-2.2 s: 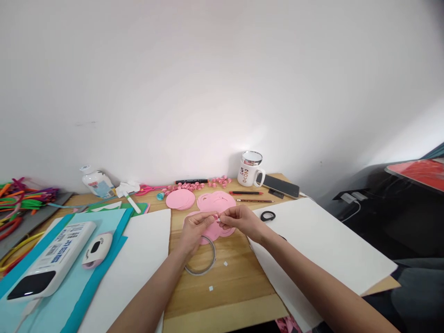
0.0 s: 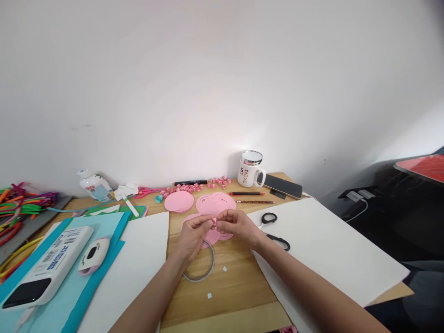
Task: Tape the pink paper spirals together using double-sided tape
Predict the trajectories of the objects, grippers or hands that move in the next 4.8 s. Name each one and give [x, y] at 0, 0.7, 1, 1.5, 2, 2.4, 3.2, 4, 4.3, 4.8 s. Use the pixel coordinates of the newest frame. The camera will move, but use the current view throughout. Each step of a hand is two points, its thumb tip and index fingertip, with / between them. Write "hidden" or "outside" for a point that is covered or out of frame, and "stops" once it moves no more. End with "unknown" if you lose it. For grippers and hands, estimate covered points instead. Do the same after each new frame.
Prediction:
left hand: [215, 222]/[215, 217] [217, 223]/[216, 218] [219, 227]/[221, 224] [219, 227]/[222, 226] [219, 229]/[222, 226] [217, 228]/[219, 224] [212, 221]/[212, 216] [209, 218]/[209, 212] [209, 217]/[210, 213] [214, 220]/[217, 216]
right hand: [218, 225]/[218, 222] [217, 224]/[219, 230] [217, 226]/[219, 232] [218, 228]/[218, 234] [219, 230]/[218, 233] [220, 229]/[219, 234] [219, 228]/[218, 230] [224, 232]/[226, 232] [221, 231]/[220, 228] [222, 224]/[218, 226]

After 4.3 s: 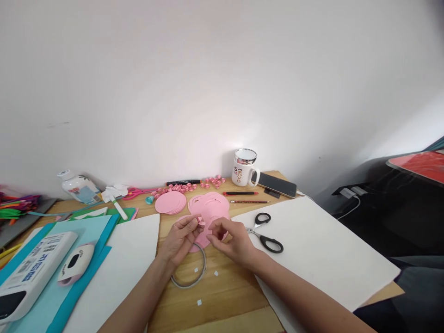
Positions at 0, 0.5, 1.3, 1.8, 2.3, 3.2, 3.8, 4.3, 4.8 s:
small rolled pink paper rose: [201, 222] [206, 224] [209, 227] stops
left hand: [199, 221]/[201, 216] [205, 225]/[208, 220] [208, 230]/[210, 229] [209, 227]/[210, 226] [210, 229]/[208, 225] [214, 231]/[212, 226] [213, 229]/[212, 225] [211, 226]/[210, 223] [209, 227]/[208, 227]
right hand: [211, 236]/[210, 233] [213, 228]/[209, 230] [211, 230]/[215, 225] [210, 228]/[210, 226] [210, 227]/[209, 225] [210, 228]/[212, 224] [211, 226]/[212, 223] [216, 224]/[210, 224] [217, 231]/[206, 229]

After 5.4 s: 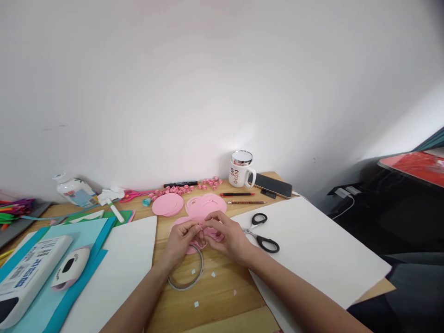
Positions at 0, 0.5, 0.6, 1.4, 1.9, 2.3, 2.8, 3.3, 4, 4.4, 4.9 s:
small rolled pink paper rose: [203, 227] [205, 225] [205, 224] [207, 225] [207, 227] [207, 222] [207, 186] [211, 185] hidden hidden hidden
pink paper spiral: hidden hidden hidden hidden hidden hidden [202, 234] [202, 234] [194, 241] [193, 237] [198, 215]
left hand: [204, 226]/[206, 233] [207, 230]/[205, 223] [206, 228]/[205, 222] [207, 228]/[208, 222] [207, 229]/[207, 226] [206, 229]/[206, 223] [197, 229]/[203, 221] [184, 221]/[188, 214] [178, 221]/[177, 210] [182, 220]/[183, 214] [177, 213]/[180, 211]
right hand: [209, 237]/[202, 228] [210, 230]/[206, 228] [210, 229]/[207, 226] [208, 229]/[207, 228] [207, 234]/[208, 230] [208, 224]/[211, 224] [211, 188]/[210, 189] [211, 190]/[210, 191] [198, 241]/[201, 222] [198, 226]/[200, 225] [210, 205]/[212, 208]

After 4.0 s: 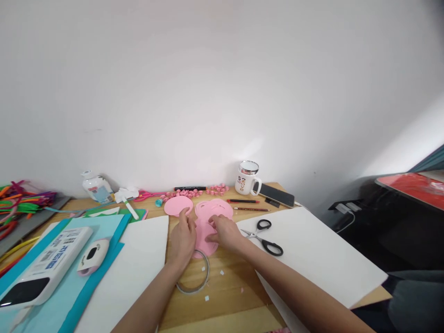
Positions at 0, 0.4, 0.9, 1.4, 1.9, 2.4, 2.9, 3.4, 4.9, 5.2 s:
pink paper spiral: [207, 238] [207, 233] [212, 213] [214, 208] [212, 210] [218, 223] [217, 223] [212, 231] [218, 235] [219, 237]
left hand: [191, 219]/[190, 210] [194, 219]/[195, 214] [192, 211]/[193, 210] [198, 213]/[204, 213] [200, 211]/[206, 210] [202, 213]/[204, 212] [210, 218]/[208, 215] [205, 216]/[204, 215] [211, 218]/[208, 221] [211, 218]/[207, 222]
right hand: [208, 240]/[210, 223] [209, 226]/[209, 225] [221, 207]/[221, 210] [224, 205]/[222, 202] [224, 202]/[218, 204] [216, 218]/[215, 208] [217, 214]/[215, 210] [214, 217]/[210, 215] [214, 221]/[211, 217] [213, 223]/[209, 219]

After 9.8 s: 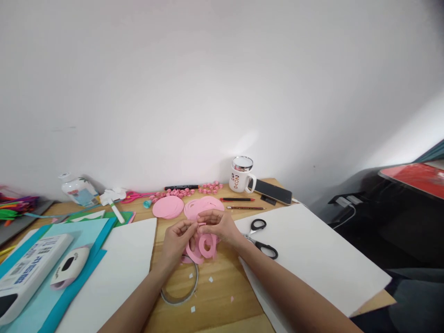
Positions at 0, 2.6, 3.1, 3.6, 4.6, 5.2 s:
pink paper spiral: [203, 244] [204, 246] [203, 248] [205, 249] [207, 248] [207, 253]
left hand: [201, 225]/[199, 229] [196, 223]/[197, 235] [198, 225]/[193, 239] [201, 227]/[199, 232] stops

